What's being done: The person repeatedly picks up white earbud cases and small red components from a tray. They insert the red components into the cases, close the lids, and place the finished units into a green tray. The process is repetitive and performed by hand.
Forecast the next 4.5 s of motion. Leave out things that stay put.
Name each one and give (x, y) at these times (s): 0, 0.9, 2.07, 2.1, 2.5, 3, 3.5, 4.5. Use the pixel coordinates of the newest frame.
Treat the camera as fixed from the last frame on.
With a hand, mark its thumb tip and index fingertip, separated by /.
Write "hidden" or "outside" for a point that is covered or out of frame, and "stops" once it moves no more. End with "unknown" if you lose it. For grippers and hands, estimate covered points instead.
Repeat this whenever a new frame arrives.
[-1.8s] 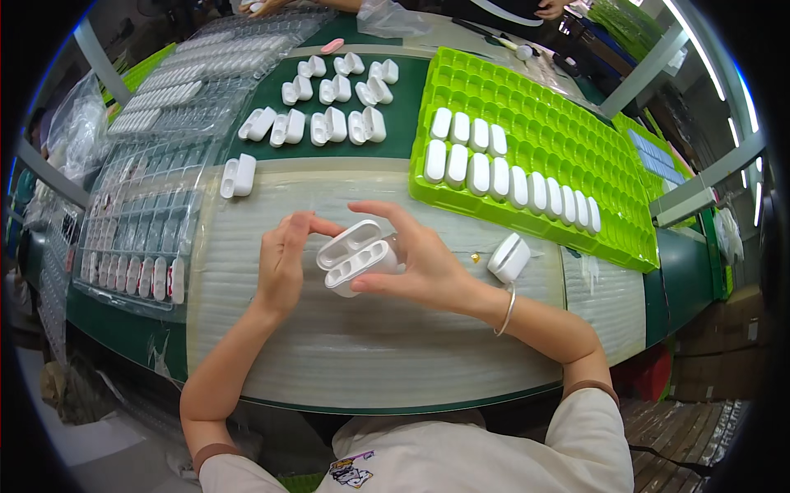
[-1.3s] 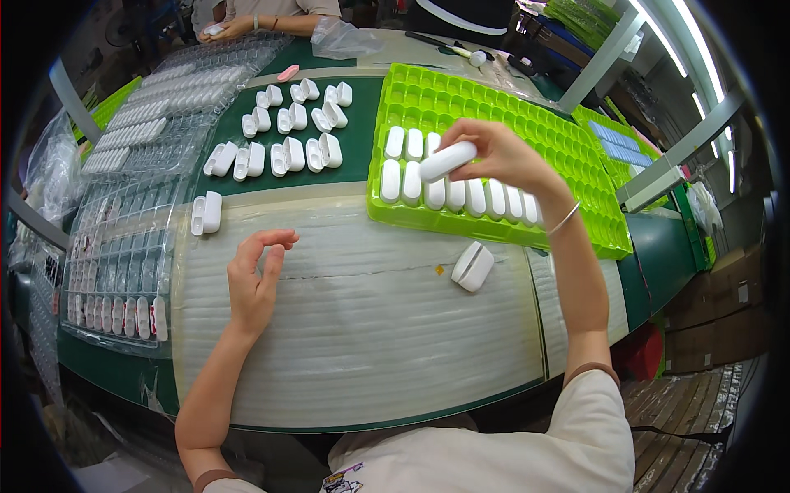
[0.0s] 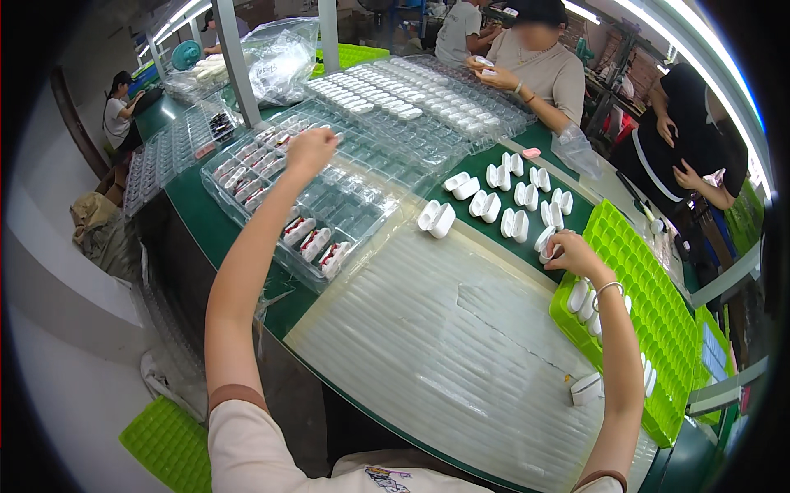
white earbud case: (548, 244) (519, 334) (534, 342) (534, 342) (537, 338) (548, 335) (558, 356) (552, 363)
white and red case insert: (333, 137) (362, 117) (524, 329) (525, 327) (519, 312) (522, 326) (524, 363) (521, 369)
left hand: (335, 141)/(332, 139) (353, 111)/(367, 114) (505, 327)/(514, 327) (505, 329)/(516, 326) (513, 324)/(521, 307) (511, 333)/(525, 321) (507, 359)/(522, 357) (502, 362)/(520, 361)
right hand: (547, 269)/(553, 257) (504, 360)/(510, 336) (504, 351)/(507, 329) (505, 349)/(509, 328) (504, 348)/(518, 322) (507, 349)/(533, 314) (518, 403)/(525, 304) (500, 405)/(528, 309)

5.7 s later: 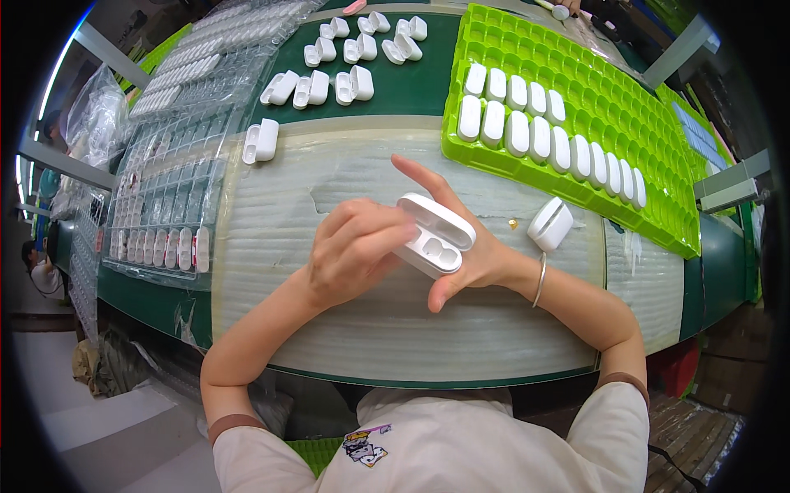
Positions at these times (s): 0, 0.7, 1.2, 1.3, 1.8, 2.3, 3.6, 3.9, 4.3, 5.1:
white earbud case: (433, 234) (459, 284) (423, 278) (417, 277) (427, 267) (430, 253) (433, 227) (415, 208) (401, 200) (404, 233)
white and red case insert: (430, 248) (458, 294) (423, 276) (417, 275) (424, 273) (436, 258) (435, 229) hidden hidden hidden
left hand: (407, 245)/(412, 230) (372, 379)/(313, 315) (388, 336)/(374, 335) (384, 343)/(370, 337) (338, 244)/(306, 209) (422, 278)/(425, 254) (402, 240)/(401, 212) (412, 235)/(387, 211) (405, 221)/(365, 214) (413, 251)/(379, 255)
right hand: (435, 321)/(402, 154) (564, 372)/(379, 189) (489, 315)/(359, 220) (476, 310)/(361, 216) (494, 340)/(373, 195) (456, 310)/(377, 186) (468, 279)/(398, 180) (427, 155)/(421, 177) (420, 136)/(405, 180) (409, 160)/(399, 216)

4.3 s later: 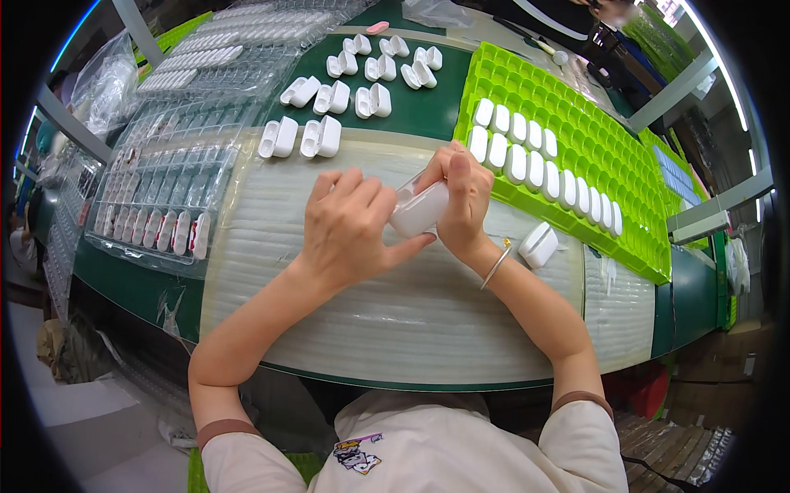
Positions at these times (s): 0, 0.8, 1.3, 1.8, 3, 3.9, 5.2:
white earbud case: (418, 208) (421, 238) (415, 188) (434, 223) (401, 300) (508, 172) (565, 152)
white and red case insert: hidden hidden (416, 186) (433, 230) (394, 300) hidden hidden
left hand: (416, 229)/(383, 217) (421, 257)/(391, 257) (404, 218)/(383, 204) (413, 236)/(396, 200) (411, 308)/(408, 272) (380, 195)/(385, 184) (205, 94)/(206, 94)
right hand: (448, 153)/(422, 191) (440, 171)/(418, 221) (412, 186)/(426, 149) (426, 246)/(446, 192) (419, 320)/(382, 271) (510, 190)/(514, 162) (399, 116)/(398, 102)

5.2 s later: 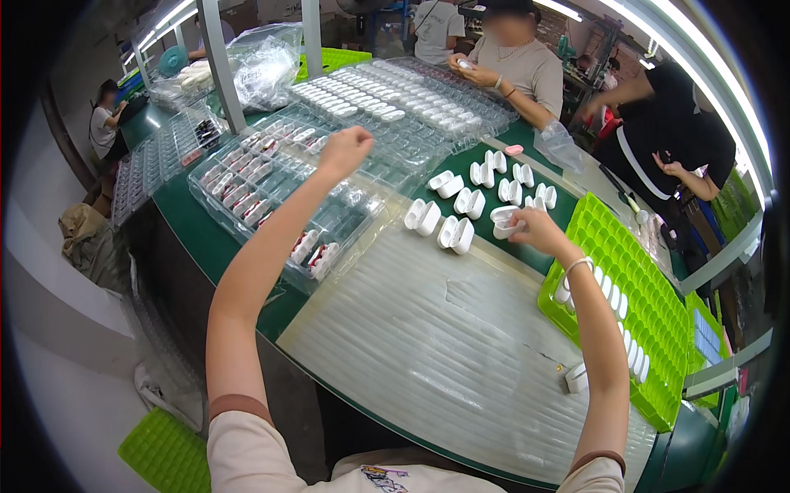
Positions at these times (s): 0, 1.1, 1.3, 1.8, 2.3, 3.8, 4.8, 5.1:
white earbud case: (506, 222) (491, 305) (510, 317) (511, 335) (527, 330) (528, 338) (517, 343) (509, 347)
white and red case insert: hidden (394, 141) (479, 241) (504, 305) (511, 333) (518, 341) hidden hidden
left hand: (371, 141)/(369, 140) (389, 129)/(403, 135) (478, 224)/(493, 231) (499, 315)/(501, 301) (495, 336)/(506, 330) (493, 349)/(514, 338) (500, 363)/(480, 351) (499, 368)/(481, 356)
right hand: (512, 239)/(515, 227) (479, 331)/(482, 302) (494, 337)/(501, 307) (493, 349)/(506, 319) (495, 353)/(533, 306) (512, 358)/(531, 297) (555, 310)/(517, 334) (539, 309)/(515, 338)

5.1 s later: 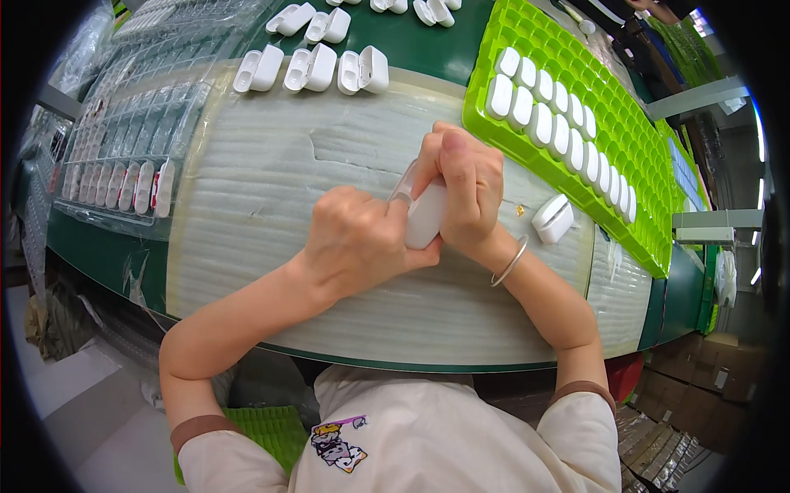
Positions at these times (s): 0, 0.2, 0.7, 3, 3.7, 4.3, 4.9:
white earbud case: (422, 210) (427, 178) (458, 239) (601, 133) stops
white earbud case: (363, 70) (363, 70) (363, 70) (358, 76) (383, 131) (431, 177) (429, 182)
white and red case insert: hidden hidden hidden (121, 71) (126, 47) (426, 130) (419, 182)
left hand: (426, 234)/(391, 227) (419, 206)/(390, 191) (417, 217)/(390, 218) (122, 81)/(119, 77) (128, 46)/(123, 54) (417, 144)/(422, 119) (396, 189)/(411, 177)
right hand: (453, 135)/(429, 190) (424, 134)/(431, 144) (437, 270)/(458, 217) (395, 88)/(366, 65) (397, 159)/(404, 151) (416, 194)/(427, 151) (408, 229)/(442, 148)

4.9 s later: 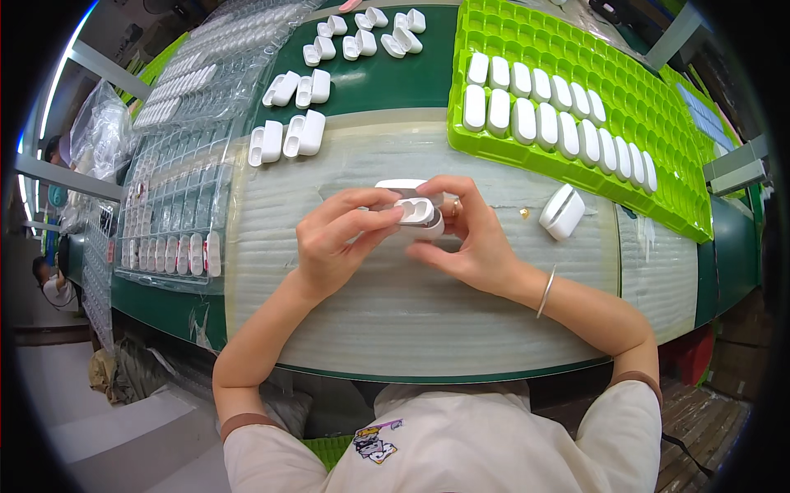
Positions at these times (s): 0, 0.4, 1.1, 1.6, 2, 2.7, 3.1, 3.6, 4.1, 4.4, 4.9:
white earbud case: (413, 212) (433, 251) (430, 270) (429, 263) (432, 265) (436, 241) (397, 213) (398, 221) (404, 237) stops
white and red case insert: (409, 213) (426, 260) (425, 282) (426, 276) (429, 279) (439, 256) hidden hidden hidden hidden hidden
left hand: (392, 223)/(397, 212) (403, 266)/(412, 257) (403, 283)/(411, 272) (403, 274)/(411, 262) (403, 275)/(413, 264) (406, 256)/(421, 244) (404, 236)/(386, 206) (409, 247)/(369, 237) (421, 258)/(382, 264) (418, 254)/(383, 260) (424, 261)/(384, 265)
right hand: (410, 256)/(420, 178) (424, 325)/(389, 190) (425, 345)/(379, 209) (423, 339)/(380, 205) (420, 338)/(384, 202) (429, 310)/(400, 173) (394, 177)/(402, 178) (403, 158)/(403, 201) (413, 163)/(407, 217) (410, 175)/(410, 216) (395, 196)/(409, 223)

